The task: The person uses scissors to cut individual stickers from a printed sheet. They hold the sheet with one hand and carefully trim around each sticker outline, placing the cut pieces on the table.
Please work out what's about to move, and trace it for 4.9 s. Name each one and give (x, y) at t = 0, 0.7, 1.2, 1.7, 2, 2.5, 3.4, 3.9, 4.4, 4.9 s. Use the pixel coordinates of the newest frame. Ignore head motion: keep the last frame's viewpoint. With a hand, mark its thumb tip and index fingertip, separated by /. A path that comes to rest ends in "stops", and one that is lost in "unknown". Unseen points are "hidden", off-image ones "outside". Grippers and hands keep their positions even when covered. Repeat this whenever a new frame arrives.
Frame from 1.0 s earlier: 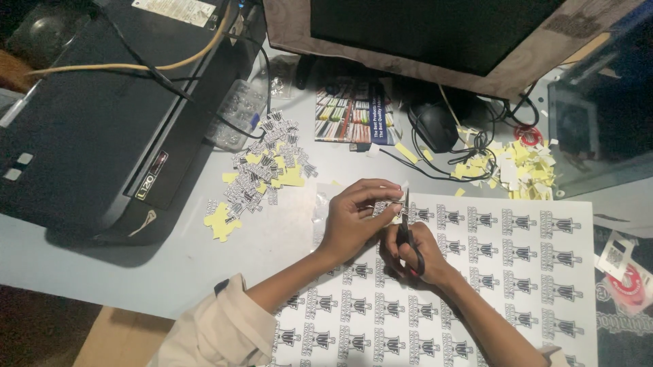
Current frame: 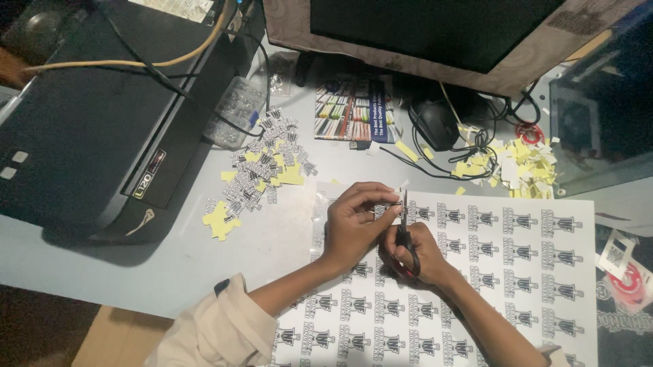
small black-and-white logo sticker: (392, 209) (392, 209) (386, 194) (391, 186) (398, 191) stops
left hand: (399, 210)/(395, 197) (399, 209)/(394, 197) (385, 194)/(383, 184) (395, 200)/(393, 185) (400, 208)/(398, 189) (401, 208)/(398, 187) (397, 212)/(398, 186) (400, 215)/(399, 189) (398, 213)/(397, 188) (395, 209)/(394, 191)
right hand: (391, 255)/(390, 261) (388, 245)/(390, 259) (386, 242)/(390, 257) (386, 264)/(382, 267) (388, 263)/(385, 264) (389, 259)/(389, 264) (388, 251)/(390, 259) (394, 257)/(389, 263) (392, 251)/(391, 259) (394, 257)/(388, 262)

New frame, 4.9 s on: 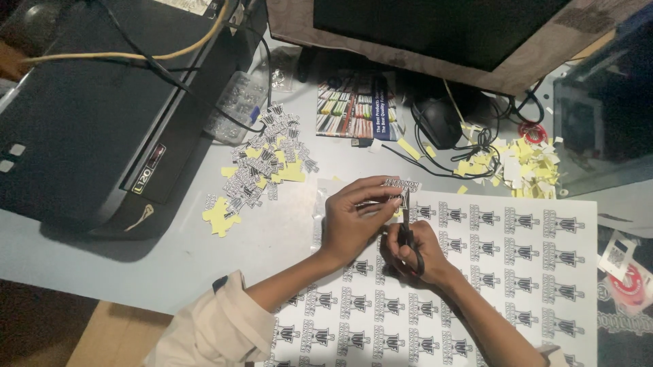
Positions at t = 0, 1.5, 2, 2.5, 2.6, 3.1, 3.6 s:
small black-and-white logo sticker: (400, 191) (403, 203) (403, 205) (396, 209) (397, 210) (397, 213) (399, 216)
left hand: (398, 205)/(397, 188) (401, 216)/(401, 193) (401, 218)/(400, 196) (394, 206)/(379, 191) (396, 209)/(380, 193) (396, 210)/(379, 194) (400, 212)/(385, 194)

